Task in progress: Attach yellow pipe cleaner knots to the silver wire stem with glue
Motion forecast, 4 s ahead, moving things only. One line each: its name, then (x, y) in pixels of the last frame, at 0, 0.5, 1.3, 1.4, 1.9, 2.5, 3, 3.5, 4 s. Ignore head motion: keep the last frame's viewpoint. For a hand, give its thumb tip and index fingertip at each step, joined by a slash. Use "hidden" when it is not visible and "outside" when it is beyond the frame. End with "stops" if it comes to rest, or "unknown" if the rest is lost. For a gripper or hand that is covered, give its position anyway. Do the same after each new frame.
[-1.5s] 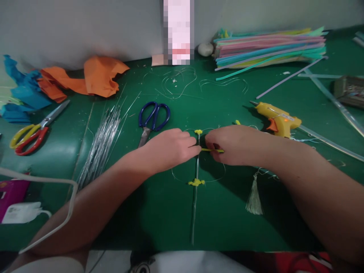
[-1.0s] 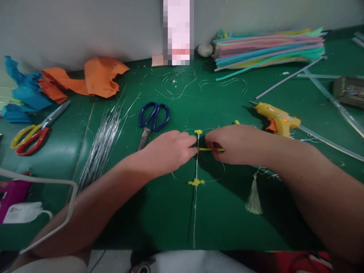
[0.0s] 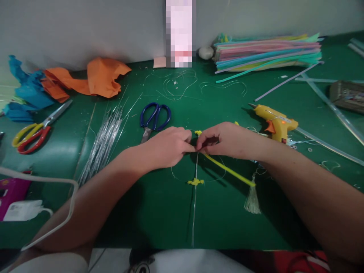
long yellow pipe cleaner: (201, 152) (201, 151) (200, 152) (200, 153) (200, 153) (195, 150) stops
left hand: (184, 151)/(195, 152) (184, 151)/(197, 152) (184, 149)/(197, 151) (183, 150)/(197, 151) (184, 149)/(198, 151) (191, 154)/(197, 154) (186, 154)/(190, 155) (173, 134)/(168, 140) (190, 150)/(176, 153)

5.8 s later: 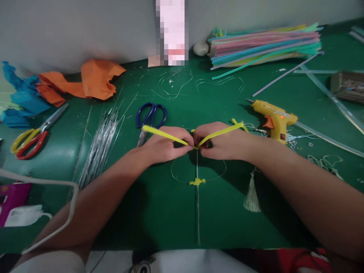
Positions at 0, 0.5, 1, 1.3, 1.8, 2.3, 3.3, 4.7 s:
long yellow pipe cleaner: (196, 147) (195, 148) (196, 147) (197, 148) (194, 144) (193, 141) (195, 147) (191, 142)
left hand: (192, 148)/(193, 148) (191, 148)/(192, 151) (191, 148)/(192, 149) (191, 148)/(191, 150) (194, 145)/(192, 144) (203, 135)/(205, 138) (192, 150)/(193, 148) (194, 144)/(193, 146)
right hand: (203, 149)/(198, 149) (204, 146)/(200, 150) (204, 144)/(199, 149) (205, 144)/(201, 149) (200, 144)/(197, 147) (197, 143)/(193, 144) (202, 146)/(198, 149) (200, 144)/(196, 147)

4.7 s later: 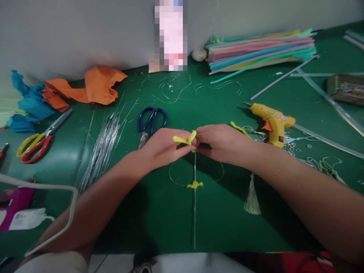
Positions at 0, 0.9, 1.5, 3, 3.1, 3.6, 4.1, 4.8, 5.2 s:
silver wire stem with loops and yellow knots: (195, 173) (197, 173) (179, 166) (176, 144) (176, 144) (174, 141) stops
left hand: (194, 147)/(193, 149) (189, 147)/(193, 150) (188, 146)/(191, 151) (185, 133)/(191, 131) (184, 132)/(192, 131) (184, 133)/(195, 127) (184, 137)/(197, 130) (188, 139)/(199, 133) (186, 147)/(205, 142)
right hand: (199, 147)/(196, 150) (198, 150)/(192, 153) (199, 152)/(194, 151) (190, 149)/(191, 143) (190, 149)/(190, 143) (188, 149)/(193, 146) (187, 147)/(191, 148) (188, 145)/(185, 145) (190, 143)/(187, 146)

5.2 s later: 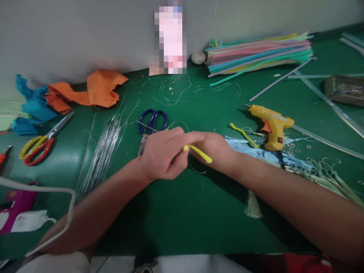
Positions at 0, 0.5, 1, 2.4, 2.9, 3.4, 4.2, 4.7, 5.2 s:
long yellow pipe cleaner: (191, 147) (199, 149) (186, 141) (183, 145) stops
left hand: (187, 149)/(205, 143) (203, 150)/(206, 148) (189, 126)/(193, 136) (180, 146)/(182, 145) (181, 146)/(180, 149) unknown
right hand: (190, 145)/(188, 147) (189, 147)/(187, 150) (187, 146)/(189, 149) (187, 145)/(184, 148) (188, 145)/(186, 148) (189, 145)/(187, 148) (186, 154)/(187, 151) (187, 151)/(186, 152) (188, 150)/(183, 148)

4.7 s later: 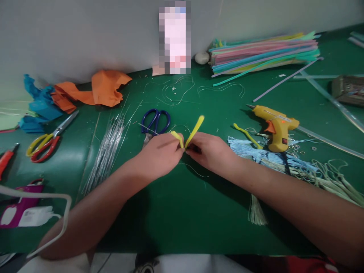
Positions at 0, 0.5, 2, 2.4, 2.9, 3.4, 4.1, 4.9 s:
long yellow pipe cleaner: (184, 147) (186, 146) (188, 144) (193, 142) (188, 136) (183, 133) (184, 135) (184, 137)
left hand: (183, 147)/(185, 151) (183, 148)/(183, 152) (185, 147)/(180, 148) (196, 143)/(195, 146) (195, 137)/(186, 151) (190, 131)/(180, 152) (190, 130)/(181, 149) (183, 134)/(189, 137)

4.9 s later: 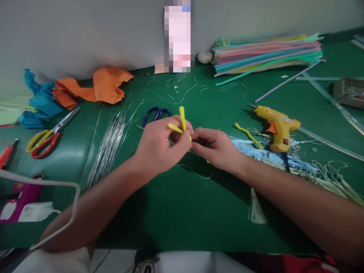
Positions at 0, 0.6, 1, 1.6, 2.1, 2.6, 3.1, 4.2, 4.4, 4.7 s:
long yellow pipe cleaner: (187, 135) (199, 130) (197, 126) (195, 125) (193, 126) (188, 127) (190, 126) (189, 120) (191, 122) (192, 125)
silver wire stem with loops and yellow knots: (180, 143) (187, 122) (189, 115) (191, 115) (189, 118) (188, 118) (192, 111) (194, 102) stops
left hand: (186, 132)/(192, 135) (192, 139)/(200, 139) (187, 132)/(181, 128) (180, 131)/(172, 127) (179, 131)/(170, 125) (174, 129)/(165, 122) (186, 128)/(185, 128) (185, 119)/(188, 123) (186, 123)/(189, 125) (193, 130)/(191, 123)
right hand: (188, 145)/(185, 146) (201, 127)/(199, 128) (207, 122)/(205, 120) (209, 120)/(209, 120) (210, 116)/(212, 120) (204, 120)/(205, 121) (209, 120)/(213, 121) (210, 120)/(214, 122) (207, 122)/(214, 126) (202, 127)/(213, 127)

